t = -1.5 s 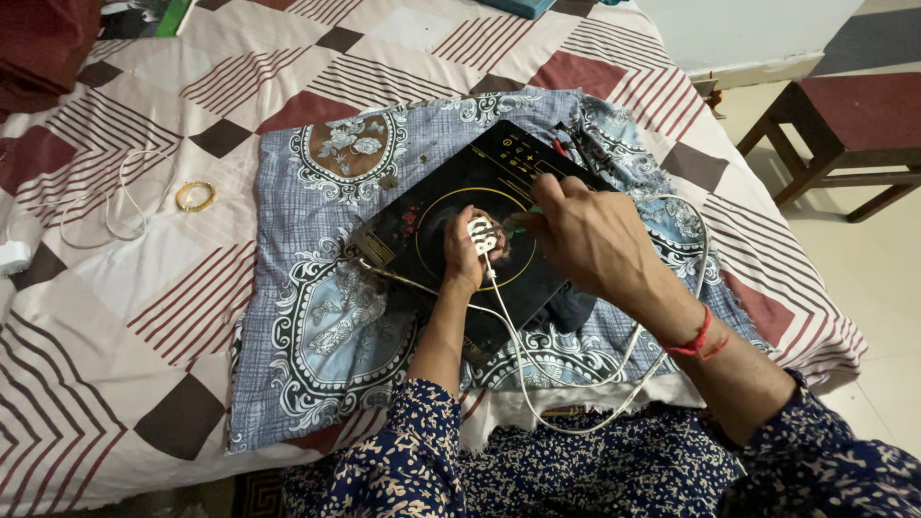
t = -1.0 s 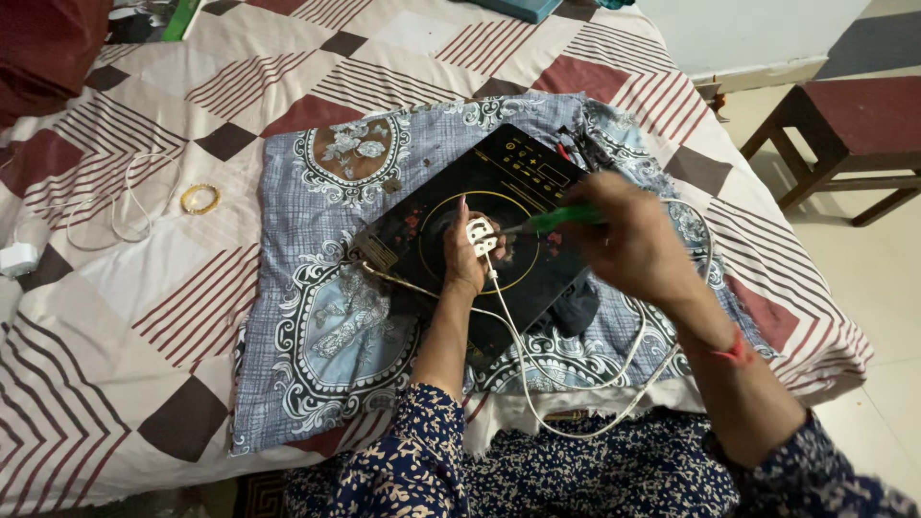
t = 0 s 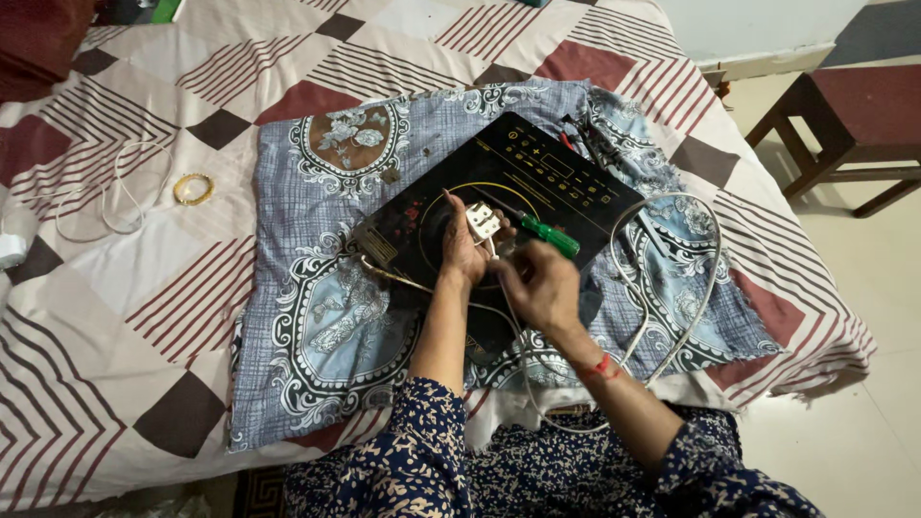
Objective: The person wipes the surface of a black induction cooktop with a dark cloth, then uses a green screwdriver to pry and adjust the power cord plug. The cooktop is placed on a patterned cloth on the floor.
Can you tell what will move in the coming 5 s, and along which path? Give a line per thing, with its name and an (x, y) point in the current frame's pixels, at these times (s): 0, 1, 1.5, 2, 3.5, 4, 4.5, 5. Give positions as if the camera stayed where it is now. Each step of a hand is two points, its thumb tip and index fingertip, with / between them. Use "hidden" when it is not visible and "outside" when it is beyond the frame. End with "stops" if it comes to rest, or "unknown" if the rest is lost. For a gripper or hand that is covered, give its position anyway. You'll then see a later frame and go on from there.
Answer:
right hand: (497, 265)/(518, 264) (493, 246)/(503, 244) (492, 242)/(503, 238) (495, 240)/(503, 237) (490, 240)/(500, 238) (491, 254)/(492, 229) (489, 255)/(486, 241) (498, 245)/(511, 220)

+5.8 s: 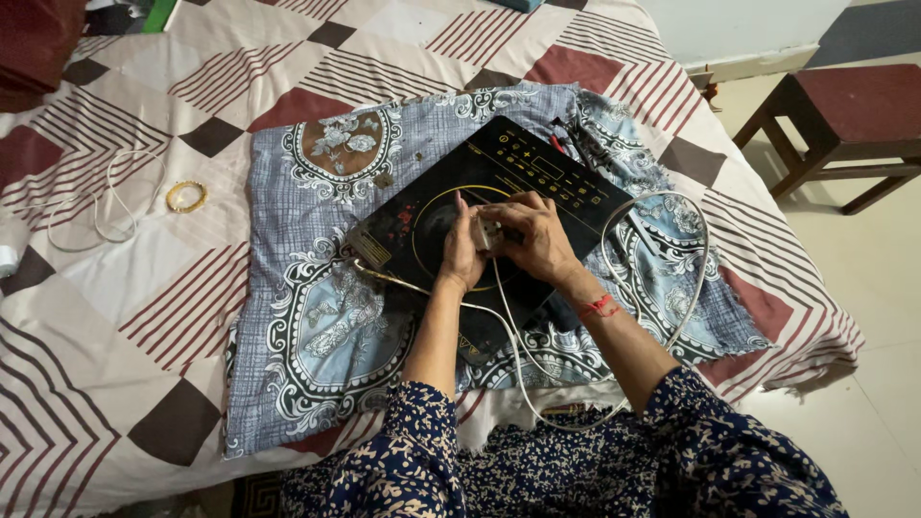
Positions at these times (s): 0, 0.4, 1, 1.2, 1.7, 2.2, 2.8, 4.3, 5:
green-handled screwdriver: (531, 232) (531, 232) (531, 232) (544, 224) (550, 224) (537, 279) (535, 278) (550, 285) (554, 253)
right hand: (495, 250)/(481, 211) (489, 249)/(481, 213) (478, 265)/(504, 206) (524, 229)/(542, 206) (564, 241)/(570, 219) (572, 253)/(566, 236) (565, 249)/(563, 238) (556, 243)/(578, 216) (548, 229)/(579, 214)

